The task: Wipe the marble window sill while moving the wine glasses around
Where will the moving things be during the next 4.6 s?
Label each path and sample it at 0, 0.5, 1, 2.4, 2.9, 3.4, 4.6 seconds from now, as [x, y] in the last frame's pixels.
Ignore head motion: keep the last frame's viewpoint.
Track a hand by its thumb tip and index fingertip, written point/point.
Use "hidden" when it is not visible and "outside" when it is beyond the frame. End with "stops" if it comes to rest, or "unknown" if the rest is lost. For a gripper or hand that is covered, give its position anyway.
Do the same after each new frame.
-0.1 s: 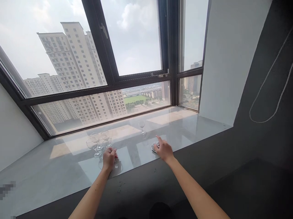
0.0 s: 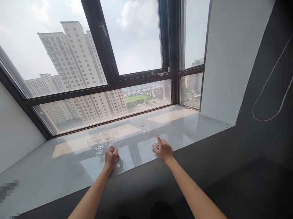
clear wine glass: [114, 151] [137, 138] [145, 128] stops
clear wine glass: [105, 144] [105, 144] [105, 144] [105, 144] [105, 144] [110, 149] hidden
left hand: [118, 149]/[116, 150] [140, 140]/[140, 139] [147, 132]/[146, 133] [102, 154]/[103, 151] [108, 151]/[104, 147] [114, 150]/[114, 151] unknown
right hand: [157, 144]/[157, 135] [157, 144]/[159, 132] [157, 144]/[159, 133] [157, 143]/[160, 136] [157, 143]/[160, 136] [157, 143]/[159, 136] [106, 184]/[98, 177]

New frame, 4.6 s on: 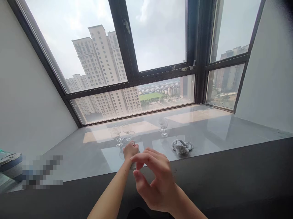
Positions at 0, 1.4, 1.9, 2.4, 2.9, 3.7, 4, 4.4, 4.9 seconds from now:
gray cleaning cloth: [182, 147] [182, 147] [182, 147] [182, 147] [178, 146] [152, 139] [128, 132] [127, 136] [127, 136]
right hand: [138, 173]/[132, 165] [139, 167]/[135, 153] [138, 177]/[127, 177] [136, 181]/[126, 175] [181, 150]/[183, 144] [156, 137]/[158, 129] [134, 130]/[130, 119] [124, 133]/[127, 121] [126, 132]/[128, 123]

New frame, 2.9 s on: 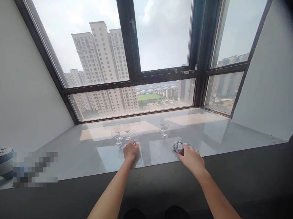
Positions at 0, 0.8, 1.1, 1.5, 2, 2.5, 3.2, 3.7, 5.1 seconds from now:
gray cleaning cloth: [179, 147] [154, 139] [131, 130] [129, 135] [129, 135] [134, 128] [152, 146] [187, 143] [189, 144]
clear wine glass: [133, 145] [133, 142] [134, 145] [134, 145] [134, 144] [134, 143] [130, 142] [133, 137] [171, 137]
left hand: [136, 145]/[136, 144] [136, 145]/[136, 145] [137, 144]/[137, 145] [136, 145]/[137, 147] [136, 145]/[137, 148] [137, 145]/[137, 146] [132, 140]/[131, 146] [135, 140]/[133, 145] [126, 143]/[125, 146]
right hand: [182, 152]/[183, 145] [158, 137]/[160, 129] [136, 129]/[133, 118] [126, 132]/[129, 120] [128, 131]/[129, 122] [138, 123]/[141, 118] [152, 138]/[155, 132] [189, 138]/[193, 132] [190, 136]/[193, 133]

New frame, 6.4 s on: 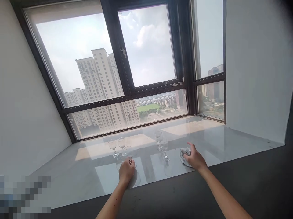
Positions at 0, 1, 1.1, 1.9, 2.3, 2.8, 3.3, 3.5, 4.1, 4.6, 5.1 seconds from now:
gray cleaning cloth: [186, 156] [132, 156] [133, 157] [137, 158] [146, 151] [137, 163] [190, 150] stops
clear wine glass: [129, 160] [129, 161] [132, 159] [134, 161] [135, 157] [128, 161] [130, 158] [130, 157] [133, 154] [148, 141] [150, 141]
left hand: [132, 160]/[132, 163] [135, 163]/[136, 162] [135, 163]/[136, 162] [135, 163]/[137, 166] [135, 160]/[137, 160] [131, 157]/[131, 161] [133, 158]/[133, 163] [134, 159]/[134, 163] [135, 158]/[135, 159] [150, 146]/[150, 146] [125, 156]/[122, 157]
right hand: [185, 153]/[187, 143] [129, 157]/[130, 145] [131, 156]/[132, 146] [134, 160]/[133, 147] [148, 148]/[152, 142] [136, 167]/[136, 155] [187, 151]/[192, 144] [191, 152]/[192, 145] [191, 152]/[190, 147] stops

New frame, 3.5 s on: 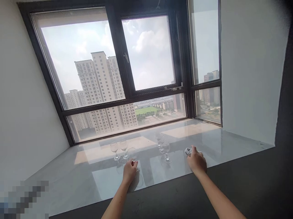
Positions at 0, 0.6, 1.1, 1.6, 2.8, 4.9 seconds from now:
clear wine glass: [133, 158] [137, 156] [152, 142] stops
clear wine glass: [124, 148] [124, 148] [124, 148] [124, 148] [128, 153] [133, 162]
left hand: [136, 161]/[136, 164] [137, 159]/[137, 160] [152, 148]/[151, 148] [127, 157]/[124, 159] [129, 156]/[130, 160] [136, 163]/[137, 165]
right hand: [192, 154]/[192, 147] [191, 153]/[191, 149] [192, 153]/[190, 148] [191, 154]/[191, 149] [192, 155]/[190, 148] [127, 147]/[131, 144]

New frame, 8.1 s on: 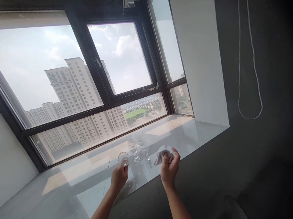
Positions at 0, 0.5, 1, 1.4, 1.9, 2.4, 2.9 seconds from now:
gray cleaning cloth: [163, 155] [148, 162] [134, 168] [136, 166] [138, 167] [141, 164] [144, 164]
clear wine glass: [124, 161] [136, 170] [128, 170] [130, 169] [128, 173] [133, 165] [134, 168]
left hand: [125, 167]/[127, 166] [132, 170]/[135, 168] [132, 171]/[134, 171] [133, 169]/[135, 164] [131, 170]/[131, 163] [132, 169]/[133, 173] [131, 169]/[132, 173]
right hand: [166, 155]/[172, 149] [148, 164]/[152, 155] [134, 172]/[137, 160] [137, 168]/[139, 159] [141, 165]/[143, 158] [140, 168]/[142, 157] [142, 163]/[142, 152]

